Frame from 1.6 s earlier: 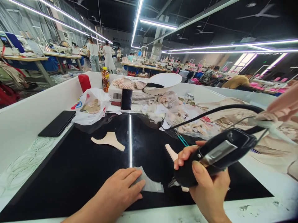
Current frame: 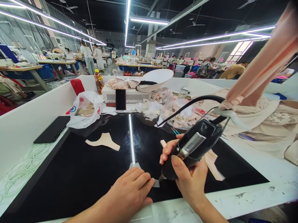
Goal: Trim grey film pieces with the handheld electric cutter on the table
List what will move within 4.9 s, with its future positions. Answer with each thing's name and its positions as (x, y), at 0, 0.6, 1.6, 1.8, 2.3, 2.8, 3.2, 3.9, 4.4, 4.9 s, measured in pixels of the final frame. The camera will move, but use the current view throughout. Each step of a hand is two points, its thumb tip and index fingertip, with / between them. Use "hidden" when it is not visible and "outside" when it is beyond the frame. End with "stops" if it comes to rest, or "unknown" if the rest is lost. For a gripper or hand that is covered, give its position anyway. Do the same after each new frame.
black handheld electric cutter: (192, 147) (199, 152) (157, 146) (145, 147) (138, 151) (138, 152) (137, 152) (139, 157) (140, 154) (161, 138)
translucent grey film piece: (144, 176) (144, 177) (132, 178) (128, 182) (124, 187) (121, 188) (121, 189) (117, 190) (122, 189) (134, 181)
left hand: (154, 200)/(155, 181) (154, 201)/(157, 184) (114, 196)/(118, 186) (116, 193)/(118, 191) (118, 195)/(120, 185) (113, 199)/(119, 185) (110, 207)/(116, 196) (108, 202)/(113, 194) (109, 200)/(116, 193) (123, 194)/(133, 170)
right hand: (172, 154)/(179, 140) (177, 159)/(183, 144) (133, 159)/(144, 143) (122, 159)/(134, 143) (115, 164)/(127, 146) (117, 164)/(126, 148) (115, 164)/(127, 146) (117, 168)/(126, 149) (120, 164)/(130, 147) (141, 144)/(149, 133)

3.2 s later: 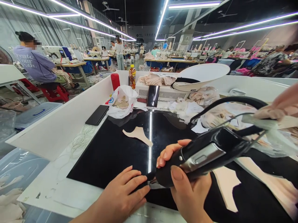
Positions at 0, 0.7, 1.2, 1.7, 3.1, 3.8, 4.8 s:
black handheld electric cutter: (201, 156) (205, 163) (205, 160) (234, 148) (224, 151) (216, 165) (242, 146)
translucent grey film piece: (156, 184) (153, 184) (157, 184) (169, 181) (167, 180) (160, 180) (157, 167)
left hand: (146, 197)/(150, 189) (145, 192)/(148, 186) (144, 189)/(150, 186) (156, 189)/(168, 170) (161, 212)/(175, 165) (162, 211)/(176, 168) (146, 149)/(150, 154)
right hand: (172, 162)/(181, 146) (174, 166)/(181, 148) (177, 163)/(185, 148) (197, 148)/(207, 137) (191, 154)/(198, 141) (185, 170)/(190, 150) (204, 142)/(236, 120)

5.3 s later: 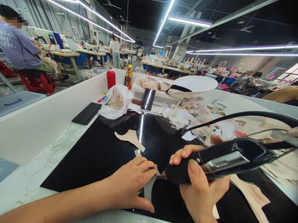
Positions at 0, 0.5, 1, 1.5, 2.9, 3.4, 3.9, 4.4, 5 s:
black handheld electric cutter: (220, 161) (223, 169) (229, 182) (225, 182) (253, 184) (249, 195) (236, 174) (239, 182) (239, 191)
translucent grey film piece: (149, 180) (149, 181) (149, 183) (150, 183) (156, 192) (158, 194) (159, 184) (160, 181) (160, 181)
left hand: (154, 215)/(158, 176) (154, 216)/(159, 176) (154, 215)/(159, 177) (154, 214)/(160, 176) (151, 183)/(151, 187) (153, 204)/(158, 198) (153, 203)/(162, 192) (152, 210)/(164, 195) (153, 214)/(165, 193)
right hand: (189, 156)/(213, 139) (190, 164)/(213, 144) (195, 179)/(213, 152) (193, 180)/(211, 151) (217, 170)/(249, 153) (209, 183)/(232, 160) (199, 167)/(227, 150) (198, 172)/(222, 155) (196, 182)/(218, 160)

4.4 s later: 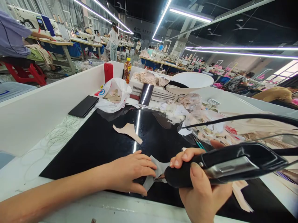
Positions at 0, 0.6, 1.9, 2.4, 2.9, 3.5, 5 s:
black handheld electric cutter: (224, 165) (224, 172) (237, 162) (241, 161) (232, 159) (237, 156) (231, 138)
translucent grey film piece: (156, 170) (155, 170) (156, 175) (156, 174) (156, 173) (156, 174) (152, 175)
left hand: (147, 195)/(159, 181) (148, 197)/(160, 180) (151, 203)/(163, 175) (151, 205)/(163, 175) (150, 205)/(163, 175) (149, 207)/(162, 176) (148, 166)/(149, 167)
right hand: (190, 158)/(212, 143) (188, 166)/(208, 148) (203, 155)/(229, 140) (205, 153)/(229, 139) (203, 150)/(230, 140) (208, 148)/(235, 140) unknown

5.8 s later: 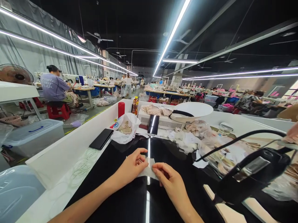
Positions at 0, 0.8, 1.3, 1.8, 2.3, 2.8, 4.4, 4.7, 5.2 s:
translucent grey film piece: (149, 169) (141, 161) (140, 160) (143, 161) stops
translucent grey film piece: hidden hidden hidden (231, 218) (231, 218) (231, 218) outside outside outside
left hand: (148, 164)/(148, 153) (139, 158)/(143, 150) (137, 157)/(140, 151) (144, 158)/(145, 150) (187, 219)/outside outside outside (192, 211)/(183, 210) (175, 206)/(167, 202)
right hand: (154, 168)/(152, 170) (145, 163)/(143, 166) (145, 164)/(143, 164) outside outside outside outside/(218, 222) outside outside

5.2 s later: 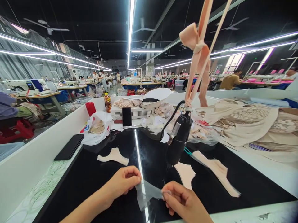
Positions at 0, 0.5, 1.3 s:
translucent grey film piece: (148, 193) (146, 206) (139, 189)
left hand: (142, 181)/(138, 182) (150, 186)/(145, 187) (133, 174)/(134, 175)
right hand: (161, 190)/(163, 199) (159, 193)/(155, 196) (154, 190)/(150, 193)

